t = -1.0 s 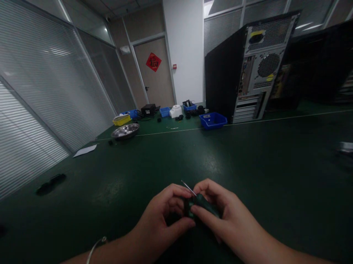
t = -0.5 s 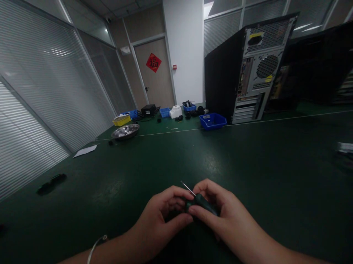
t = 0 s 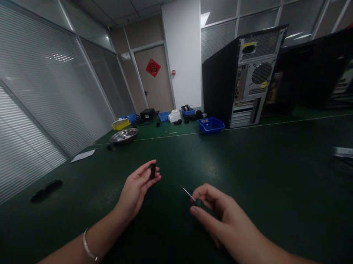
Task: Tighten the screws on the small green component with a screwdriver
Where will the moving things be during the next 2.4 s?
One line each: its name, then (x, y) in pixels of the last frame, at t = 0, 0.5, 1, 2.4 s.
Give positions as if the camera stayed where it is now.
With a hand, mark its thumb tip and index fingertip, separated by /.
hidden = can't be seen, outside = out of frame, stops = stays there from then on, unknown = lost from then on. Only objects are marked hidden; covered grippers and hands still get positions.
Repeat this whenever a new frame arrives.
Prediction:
small green and black component: (153, 171) (150, 171) (167, 192) (169, 202)
screwdriver with dark green handle: (199, 203) (199, 204) (199, 197) (192, 207)
left hand: (152, 171)/(155, 162) (149, 170)/(153, 163) (172, 197)/(179, 186) (175, 208)/(177, 201)
right hand: (191, 208)/(193, 205) (190, 209)/(191, 208) (194, 201)/(184, 187) (190, 213)/(174, 200)

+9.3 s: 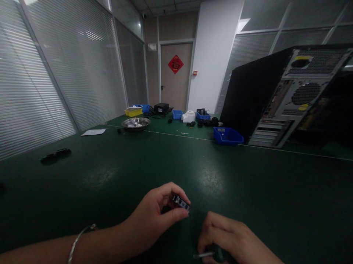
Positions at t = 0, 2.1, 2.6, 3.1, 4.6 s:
small green and black component: (181, 203) (162, 175) (181, 210) (181, 207) (182, 210)
screwdriver with dark green handle: (217, 254) hidden (213, 232) (208, 233) (214, 231)
left hand: (189, 213)/(189, 203) (163, 170)/(167, 166) (182, 200)/(191, 200) (183, 203)/(194, 206) (190, 218)/(195, 212)

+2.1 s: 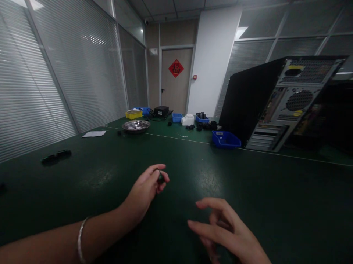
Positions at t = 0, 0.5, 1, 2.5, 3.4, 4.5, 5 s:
small green and black component: (161, 177) (179, 211) (178, 208) (179, 211) stops
left hand: (161, 172)/(166, 169) (179, 201)/(188, 201) (180, 204)/(191, 207) (186, 218)/(192, 212) (188, 219)/(192, 214) (188, 228)/(193, 214) (187, 225)/(193, 211)

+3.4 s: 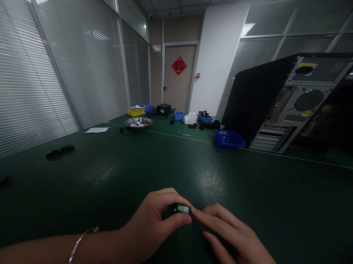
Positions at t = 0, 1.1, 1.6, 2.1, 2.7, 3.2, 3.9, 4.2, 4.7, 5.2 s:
small green and black component: (182, 210) (184, 213) (184, 211) (181, 204) (185, 202) (185, 203) (185, 205) stops
screwdriver with dark green handle: (211, 231) (212, 234) (212, 235) (209, 235) (207, 226) (209, 227) (216, 217) (216, 216) hidden hidden
left hand: (192, 218)/(196, 213) (192, 227)/(197, 213) (192, 224)/(197, 210) (190, 214)/(196, 199) (182, 203)/(193, 192) (188, 210)/(187, 200) (190, 217)/(193, 203) stops
right hand: (209, 233)/(187, 210) (211, 239)/(189, 215) (211, 238)/(190, 213) (211, 241)/(189, 216) (211, 233)/(192, 202) (215, 234)/(193, 202) (225, 235)/(197, 210) (224, 231)/(197, 207) (216, 230)/(194, 207) (219, 231)/(194, 209)

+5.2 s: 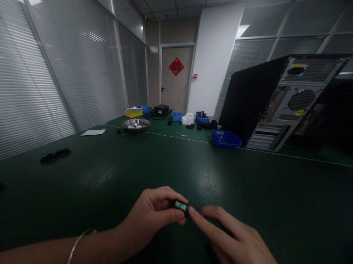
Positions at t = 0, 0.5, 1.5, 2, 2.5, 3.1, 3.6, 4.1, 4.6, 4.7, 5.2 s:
small green and black component: (181, 208) (181, 207) (182, 206) (181, 210) (180, 210) (179, 216) (176, 220) (177, 221) (176, 214) (177, 214) (177, 210)
screwdriver with dark green handle: hidden hidden hidden hidden (216, 244) (216, 250) (213, 255) (216, 260) (213, 254) (213, 254) (211, 248)
left hand: (186, 217)/(190, 205) (187, 215)/(188, 202) (188, 210)/(190, 203) (188, 216)/(191, 207) (186, 219)/(190, 206) (183, 227)/(188, 207) (180, 234)/(187, 210) (182, 233)/(188, 211) (180, 227)/(185, 207) (180, 226)/(187, 206) (181, 222)/(187, 203)
right hand: (215, 231)/(190, 210) (215, 232)/(190, 209) (217, 233)/(191, 209) (215, 235)/(189, 212) (214, 239)/(191, 212) (208, 244)/(188, 216) (204, 251)/(185, 220) (206, 254)/(185, 222) (205, 248)/(185, 217) (205, 246)/(185, 218) (204, 243)/(185, 215)

